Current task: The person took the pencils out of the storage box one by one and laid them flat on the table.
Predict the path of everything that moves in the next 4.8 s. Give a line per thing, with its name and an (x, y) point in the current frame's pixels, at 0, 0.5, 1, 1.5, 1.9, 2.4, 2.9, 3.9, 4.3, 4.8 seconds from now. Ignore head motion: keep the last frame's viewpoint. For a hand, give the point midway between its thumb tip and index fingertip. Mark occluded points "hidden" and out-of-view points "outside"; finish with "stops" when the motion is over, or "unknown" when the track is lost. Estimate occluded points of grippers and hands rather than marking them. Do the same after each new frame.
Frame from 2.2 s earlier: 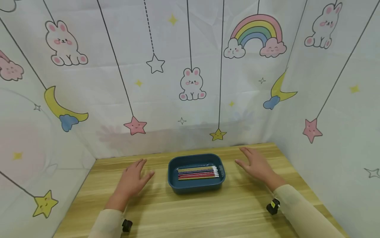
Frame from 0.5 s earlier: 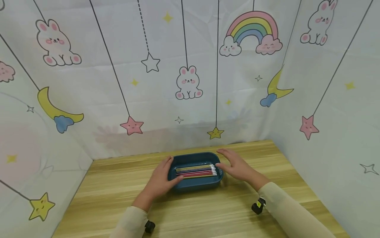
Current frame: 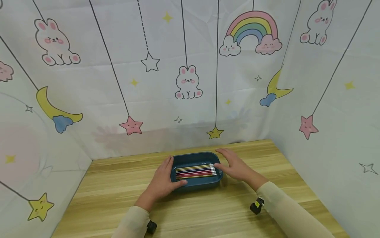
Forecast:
right hand: (211, 156) (211, 157) (204, 159) (192, 168) (189, 173) (188, 176) (188, 177) (188, 178) (188, 177) (188, 171)

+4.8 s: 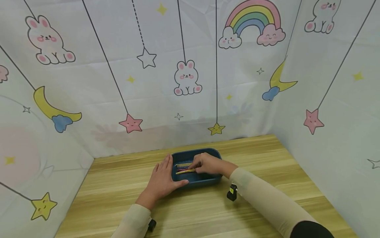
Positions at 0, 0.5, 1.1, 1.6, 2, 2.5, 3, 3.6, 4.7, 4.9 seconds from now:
yellow striped pencil: (195, 170) (203, 162) (221, 154) (232, 148) (238, 146) (239, 147) (239, 152) stops
right hand: (188, 169) (195, 162) (212, 154) (223, 149) (229, 146) (231, 147) (231, 151) stops

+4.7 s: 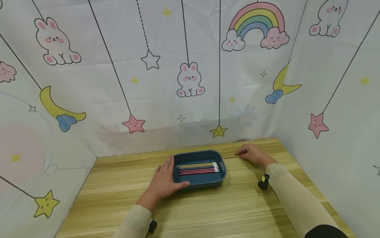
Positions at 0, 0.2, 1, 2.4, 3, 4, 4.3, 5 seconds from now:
right hand: (232, 155) (232, 153) (212, 155) (191, 174) (191, 175) (190, 177) (191, 177) (190, 174)

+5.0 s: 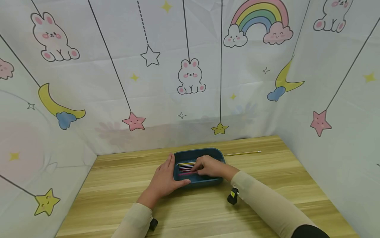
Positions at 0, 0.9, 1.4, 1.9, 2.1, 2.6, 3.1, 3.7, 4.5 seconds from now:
red striped pencil: (198, 172) (199, 166) (207, 160) (219, 156) (224, 154) (235, 151) (242, 150) (244, 154) (244, 156)
right hand: (191, 171) (193, 166) (201, 160) (212, 155) (216, 154) (227, 151) (233, 150) (235, 153) (235, 154)

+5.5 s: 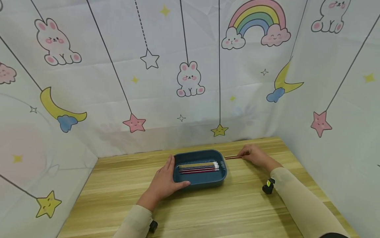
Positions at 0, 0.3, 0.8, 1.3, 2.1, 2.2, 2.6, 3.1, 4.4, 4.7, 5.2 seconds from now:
right hand: (235, 156) (235, 156) (235, 156) (229, 154) (206, 158) (204, 160) (197, 166) (193, 171) stops

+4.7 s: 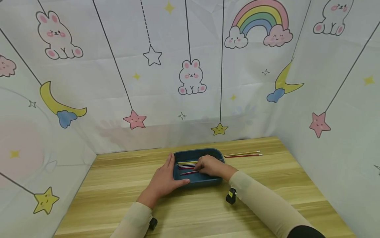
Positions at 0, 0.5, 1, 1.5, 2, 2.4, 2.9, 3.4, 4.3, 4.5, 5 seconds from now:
red striped pencil: (199, 171) (199, 170) (199, 170) (202, 166) (209, 161) (219, 157) (229, 155) (239, 154) (246, 155) (246, 156) (246, 158)
right hand: (194, 170) (193, 171) (192, 170) (196, 165) (204, 161) (212, 158) (223, 155) (232, 154) (238, 155) stops

